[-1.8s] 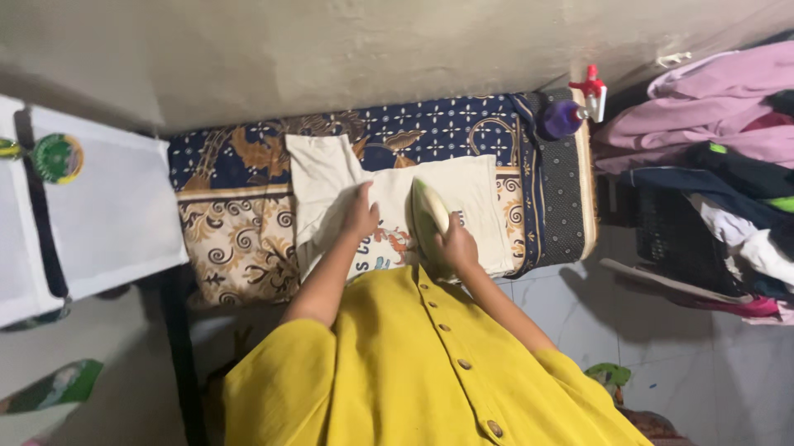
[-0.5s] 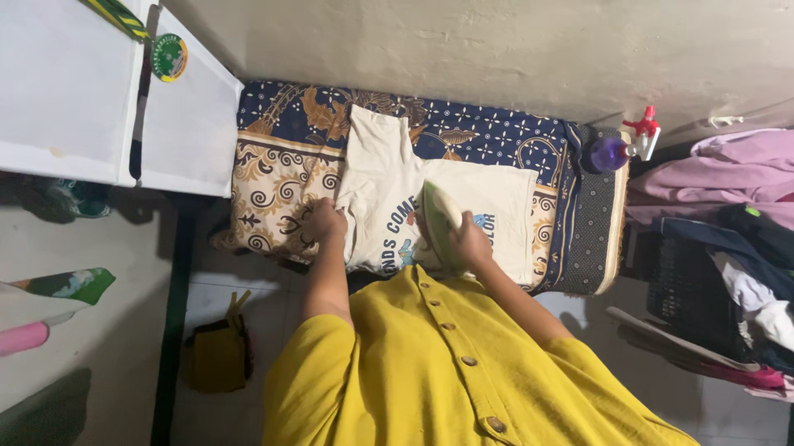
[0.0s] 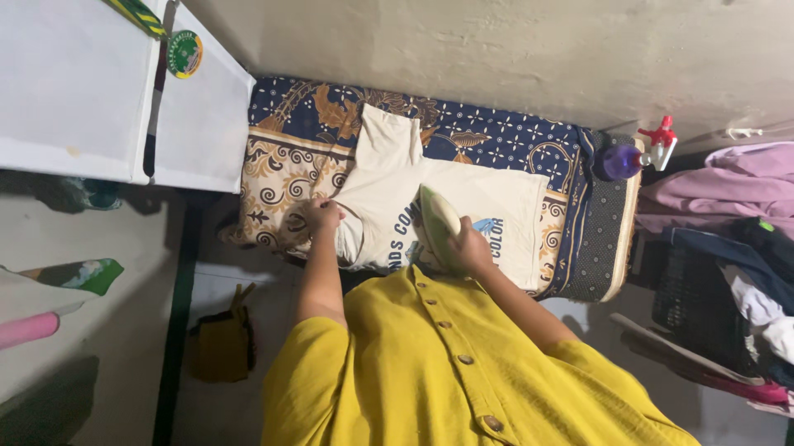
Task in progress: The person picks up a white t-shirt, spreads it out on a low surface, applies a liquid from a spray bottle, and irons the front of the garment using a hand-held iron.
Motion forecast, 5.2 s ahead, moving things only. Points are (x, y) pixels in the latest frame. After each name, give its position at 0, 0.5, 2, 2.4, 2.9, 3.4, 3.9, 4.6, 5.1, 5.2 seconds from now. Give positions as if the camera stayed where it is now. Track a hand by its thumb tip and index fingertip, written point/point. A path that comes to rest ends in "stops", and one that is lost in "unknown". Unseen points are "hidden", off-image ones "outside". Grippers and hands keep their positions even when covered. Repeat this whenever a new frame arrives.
green and white iron: (440, 225) (427, 220) (374, 190) (403, 208) (415, 206) (418, 188) (418, 189) (405, 169) (394, 165) (389, 150)
left hand: (334, 195)/(330, 194) (336, 189)/(342, 184) (345, 191)/(346, 187) (352, 165)/(350, 163) (419, 145)/(411, 136) (413, 134)/(415, 135) (373, 139)/(361, 137) (375, 117)/(366, 117) (362, 194)/(358, 197) (357, 194)/(355, 195)
right hand: (452, 236)/(464, 218) (439, 228)/(449, 212) (387, 196)/(390, 184) (419, 227)/(427, 212) (422, 232)/(433, 217) (424, 211)/(438, 195) (422, 206)/(437, 195) (412, 184)/(423, 173) (396, 179)/(412, 166) (392, 163)/(408, 149)

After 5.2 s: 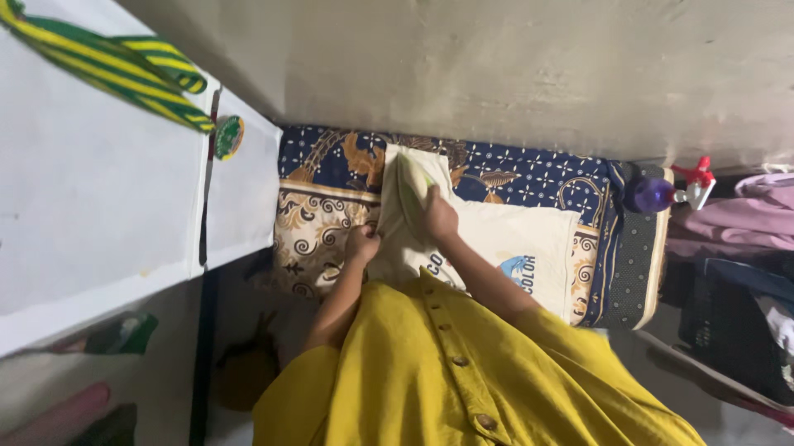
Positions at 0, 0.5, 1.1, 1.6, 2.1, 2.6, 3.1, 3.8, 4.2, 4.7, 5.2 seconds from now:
green and white iron: (416, 193) (408, 199) (407, 199) (411, 226) (428, 249) (405, 237) (401, 248) (412, 257) (480, 279) (502, 281) (514, 275)
left hand: (380, 234)/(378, 234) (368, 234)/(366, 231) (369, 237)/(365, 234) (373, 251)/(362, 238) (373, 229)/(366, 232) (368, 240)/(363, 240) (363, 248)/(359, 247) (378, 261)/(372, 239) (420, 277)/(422, 247) (425, 276)/(421, 245) (427, 274)/(422, 245)
right hand: (420, 206)/(436, 192) (413, 205)/(425, 190) (416, 206)/(422, 192) (427, 230)/(430, 217) (448, 258)/(449, 243) (423, 244)/(423, 231) (420, 253)/(419, 241) (434, 265)/(433, 251) (496, 289)/(502, 278) (513, 293)/(525, 284) (523, 286)/(537, 275)

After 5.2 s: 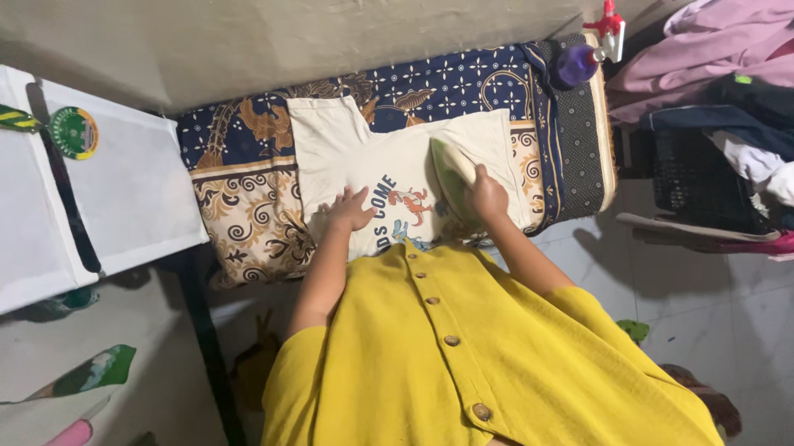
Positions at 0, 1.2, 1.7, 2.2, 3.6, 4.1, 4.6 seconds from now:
green and white iron: (457, 180) (511, 166) (515, 155) (517, 165) (504, 171) (503, 168) (501, 156)
left hand: (375, 210)/(364, 186) (391, 219)/(367, 194) (390, 222)/(366, 204) (431, 153)/(426, 146) (430, 180)/(427, 165) (382, 222)/(354, 200) (387, 221)/(358, 200)
right hand: (468, 187)/(478, 171) (524, 175)/(538, 157) (527, 162)/(540, 144) (521, 167)/(539, 157) (511, 176)/(525, 161) (510, 172)/(526, 156) (507, 156)/(523, 144)

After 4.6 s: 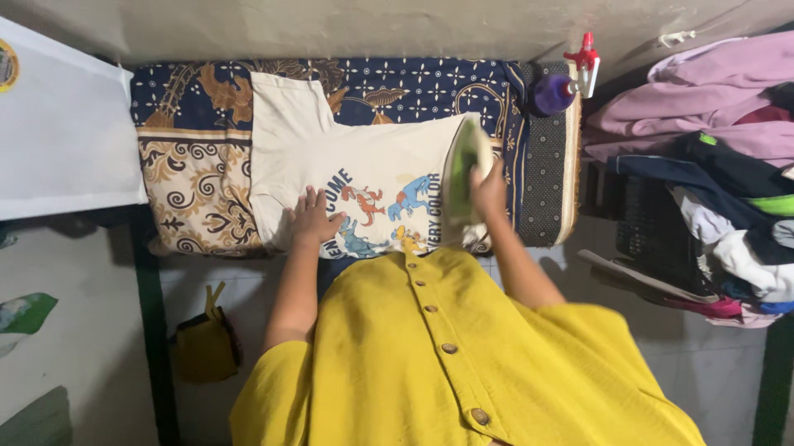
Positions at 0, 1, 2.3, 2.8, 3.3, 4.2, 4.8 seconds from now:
green and white iron: (468, 168) (441, 163) (412, 171) (406, 173) (400, 174) (388, 173) (420, 182)
left hand: (345, 215)/(319, 189) (362, 142)/(366, 141) (363, 135)/(357, 131) (358, 126)/(350, 126) (325, 175)/(317, 163) (325, 217)/(289, 192) (354, 212)/(340, 184)
right hand: (474, 170)/(491, 160) (445, 171)/(462, 158) (416, 190)/(431, 171) (411, 190)/(425, 173) (407, 192)/(420, 174) (398, 184)/(409, 165) (427, 198)/(442, 181)

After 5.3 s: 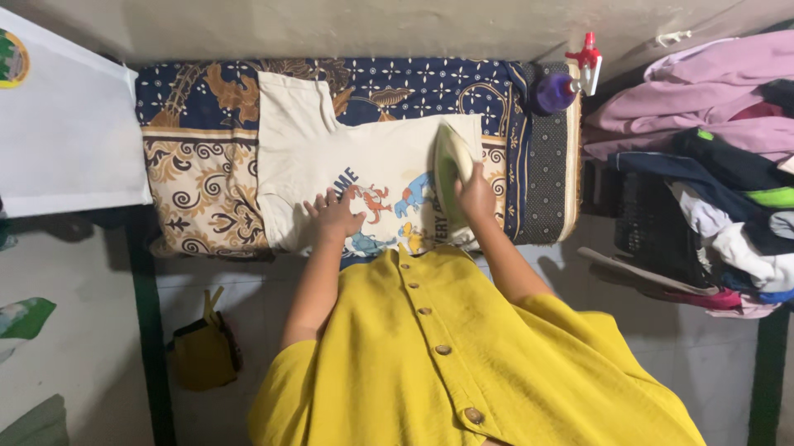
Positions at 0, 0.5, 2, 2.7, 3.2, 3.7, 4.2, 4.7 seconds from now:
green and white iron: (453, 168) (475, 156) (482, 157) (476, 157) (445, 159) (380, 181) (329, 203) (312, 208)
left hand: (364, 214)/(351, 188) (363, 213)/(351, 188) (356, 215)/(343, 190) (328, 239)/(319, 205) (312, 233)/(297, 211) (274, 185)/(259, 181) (270, 183)/(267, 184) (267, 184)/(265, 185)
right hand: (458, 181)/(475, 166) (482, 162)/(500, 151) (490, 163)/(507, 151) (483, 164)/(503, 151) (448, 167)/(466, 157) (387, 191)/(404, 176) (339, 222)/(350, 204) (320, 230)/(327, 207)

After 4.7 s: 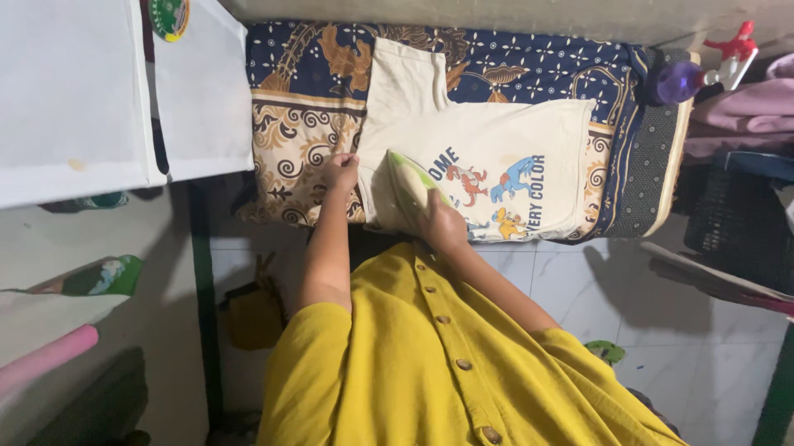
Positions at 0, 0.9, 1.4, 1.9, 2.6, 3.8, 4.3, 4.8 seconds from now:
green and white iron: (416, 188) (405, 178) (413, 162) (498, 157) (551, 172) (595, 194) (507, 200) (537, 212)
left hand: (359, 154)/(356, 154) (357, 154)/(353, 155) (356, 153)/(350, 154) (362, 164)/(352, 157) (465, 185)/(454, 146) (458, 200)/(442, 167) (410, 220)/(390, 191) (399, 200)/(383, 195)
right hand: (421, 211)/(431, 189) (413, 196)/(420, 177) (418, 192)/(432, 167) (504, 170)/(520, 162) (556, 188)/(572, 177) (604, 213)/(622, 194) (525, 212)/(525, 193) (557, 226)/(555, 206)

